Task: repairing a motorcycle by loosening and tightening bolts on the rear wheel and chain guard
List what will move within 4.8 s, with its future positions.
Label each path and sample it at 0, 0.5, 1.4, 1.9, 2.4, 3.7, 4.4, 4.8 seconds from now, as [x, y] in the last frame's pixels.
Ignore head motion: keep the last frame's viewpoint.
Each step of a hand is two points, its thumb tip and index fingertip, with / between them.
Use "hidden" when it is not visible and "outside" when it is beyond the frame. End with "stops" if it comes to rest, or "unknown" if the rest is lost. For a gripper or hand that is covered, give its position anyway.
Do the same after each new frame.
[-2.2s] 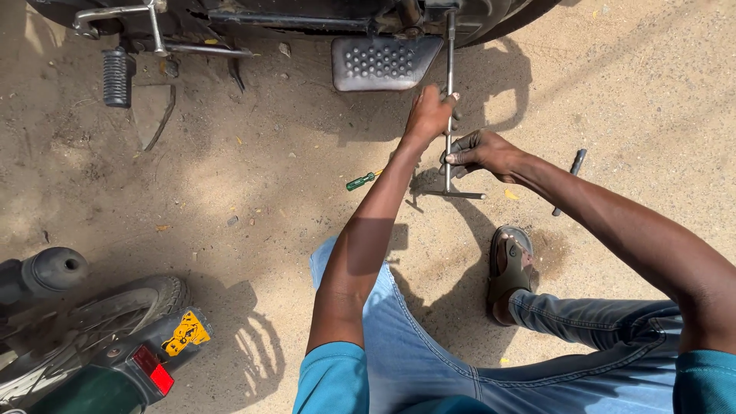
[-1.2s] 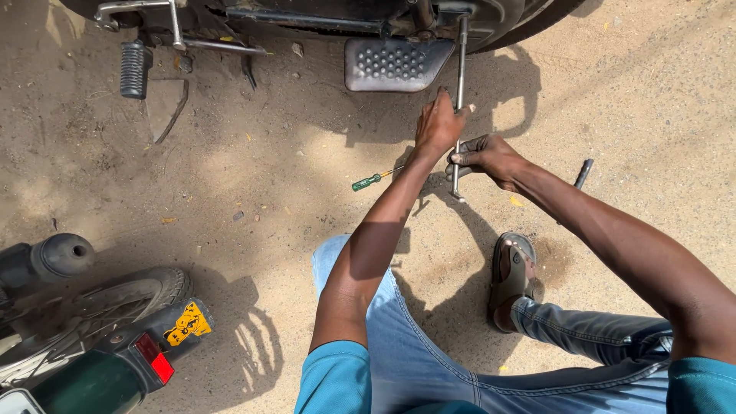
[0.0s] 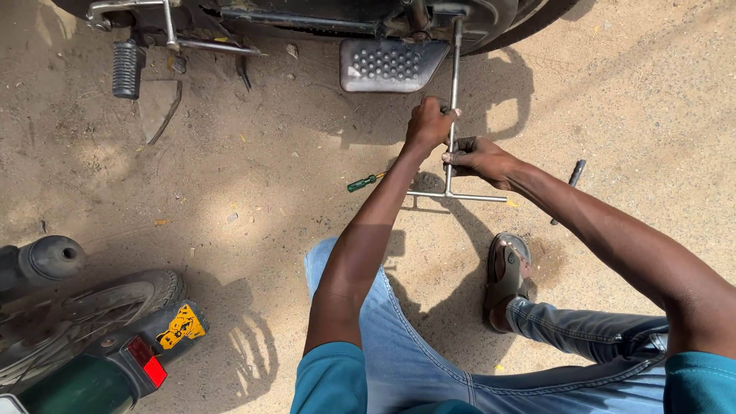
right hand: [448, 162]/[451, 157] [450, 163]/[461, 169] [451, 152]/[450, 153] [452, 156]/[457, 156] [454, 147]/[450, 146] [450, 146]/[442, 144] [448, 146]/[448, 147] [446, 147]/[440, 145]

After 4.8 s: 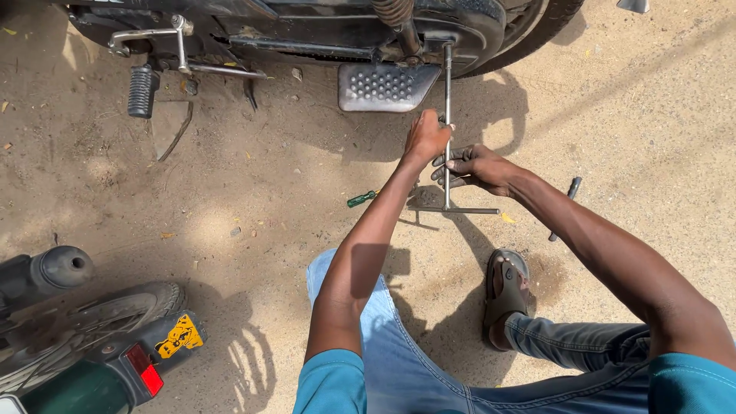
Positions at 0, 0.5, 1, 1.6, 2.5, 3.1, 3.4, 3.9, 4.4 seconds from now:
silver T-handle socket wrench: [447, 132] [442, 136] [441, 140] [433, 142] [391, 114] [427, 134] [433, 94] [422, 113] [427, 109]
left hand: [450, 131]/[441, 134] [447, 128]/[436, 130] [443, 144]/[440, 141] [431, 149]/[431, 147] outside [421, 95]/[417, 77] [455, 73]/[440, 48] [446, 82]/[438, 57] [445, 94]/[434, 67]
right hand: [448, 164]/[443, 162] [445, 168]/[437, 164] [432, 182]/[436, 175] [451, 54]/[442, 55] [376, 67]/[369, 68] [427, 70]/[426, 72] [472, 37]/[464, 39] [471, 34]/[475, 34] [477, 40]/[479, 29]

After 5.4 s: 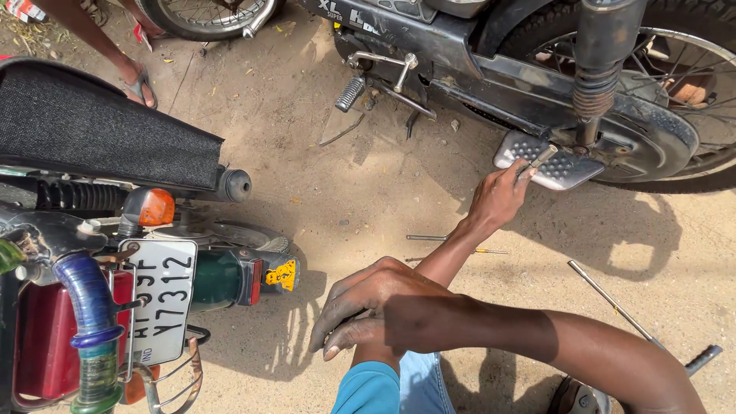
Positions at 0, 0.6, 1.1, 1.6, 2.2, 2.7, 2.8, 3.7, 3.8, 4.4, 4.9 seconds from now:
silver T-handle socket wrench: [497, 195] [496, 203] [507, 214] [529, 215] [522, 212] [525, 212] [522, 212] [523, 193] [520, 193] [505, 187] [502, 186]
small bolt: hidden hidden [606, 214] [453, 228] [600, 209] [674, 179] [712, 174] [563, 310] [558, 313] hidden hidden
left hand: [531, 175]/[526, 161] [524, 176]/[518, 163] [539, 188]/[533, 177] [560, 196]/[555, 187] [561, 186]/[559, 187] [556, 189]/[555, 180] [552, 187]/[553, 180] [555, 166]/[547, 160] [553, 163]/[542, 158] [535, 158]/[529, 153] [530, 159]/[526, 152]
right hand: [337, 355]/[318, 344] [324, 361]/[302, 350] [611, 219]/[615, 204] [468, 239]/[462, 218] [601, 219]/[607, 198] [670, 191]/[691, 175] [710, 186]/[726, 177] [561, 311]/[565, 306] [560, 314]/[563, 309] [559, 300]/[562, 307] [552, 294]/[560, 296]

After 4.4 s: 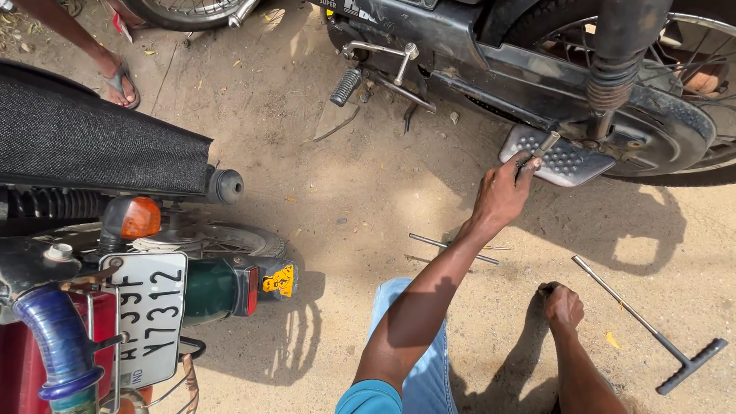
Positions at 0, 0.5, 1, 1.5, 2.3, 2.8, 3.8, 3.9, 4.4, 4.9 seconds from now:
silver T-handle socket wrench: [504, 192] [500, 191] [500, 191] [508, 194] [472, 181] [463, 170] [431, 141] [430, 137] [422, 130] [421, 136]
left hand: [535, 164]/[527, 157] [530, 164]/[524, 156] [529, 164]/[520, 157] [530, 162]/[525, 154] [476, 150]/[475, 160] [460, 180]/[464, 149] [390, 137]/[408, 143] [372, 142]/[401, 144] [383, 154]/[393, 158] [356, 163]/[370, 169]
right hand: [551, 296]/[553, 303] [543, 291]/[552, 293] [546, 278]/[547, 277] [506, 232]/[508, 229] [466, 228]/[465, 237] [446, 204]/[448, 212] [407, 172]/[405, 174] [404, 167]/[400, 168] [389, 161]/[394, 159] [401, 165]/[394, 164]

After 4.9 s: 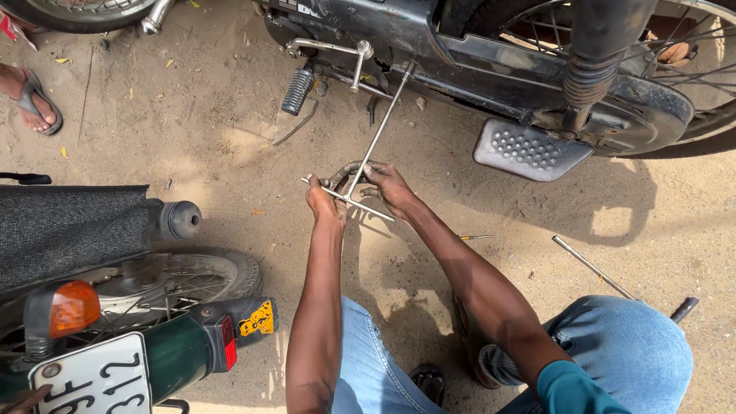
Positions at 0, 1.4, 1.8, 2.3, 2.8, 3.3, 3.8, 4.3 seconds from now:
silver T-handle socket wrench: [377, 136] [384, 124] [382, 123] [385, 122] [386, 120] [388, 125] stops
left hand: [311, 177]/[327, 180] [344, 184]/[350, 188] [347, 190]/[356, 192] [334, 184]/[342, 188] [339, 181]/[334, 170] [335, 175]/[326, 171] [355, 180]/[352, 181] [351, 180]/[350, 180]
right hand: [360, 174]/[352, 171] [374, 140]/[368, 141] [366, 137]/[368, 139] [371, 130]/[371, 134] [374, 128]/[376, 130] [382, 131]/[382, 135] [383, 128]/[385, 132] [467, 83]/[431, 73]

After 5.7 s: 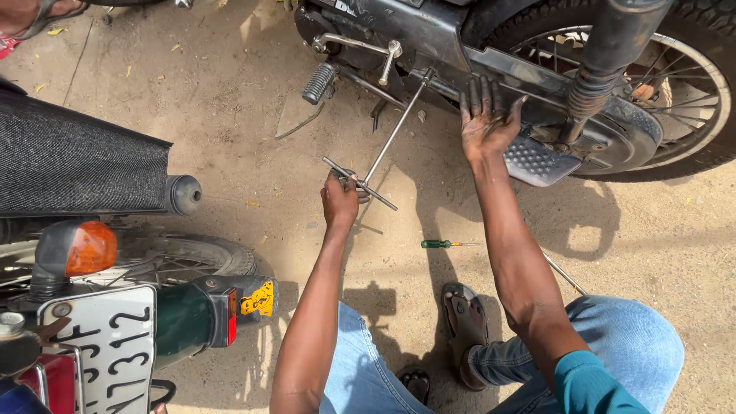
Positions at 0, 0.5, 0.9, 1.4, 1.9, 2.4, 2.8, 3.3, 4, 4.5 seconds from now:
left hand: [354, 181]/[353, 182] [355, 183]/[344, 179] [354, 182]/[346, 180] [357, 182]/[353, 184] [356, 181]/[343, 178] [373, 204]/[384, 184] [373, 187]/[372, 180] [374, 207]/[384, 186] [376, 210]/[382, 194] [362, 188]/[337, 181]
right hand: [523, 99]/[490, 81] [526, 103]/[496, 87] [492, 100]/[480, 99] [394, 152]/[384, 151] [386, 156]/[379, 157] [389, 156]/[385, 159] [397, 151]/[388, 152] [394, 152]/[392, 155] [392, 148]/[390, 152] [395, 144]/[392, 147]

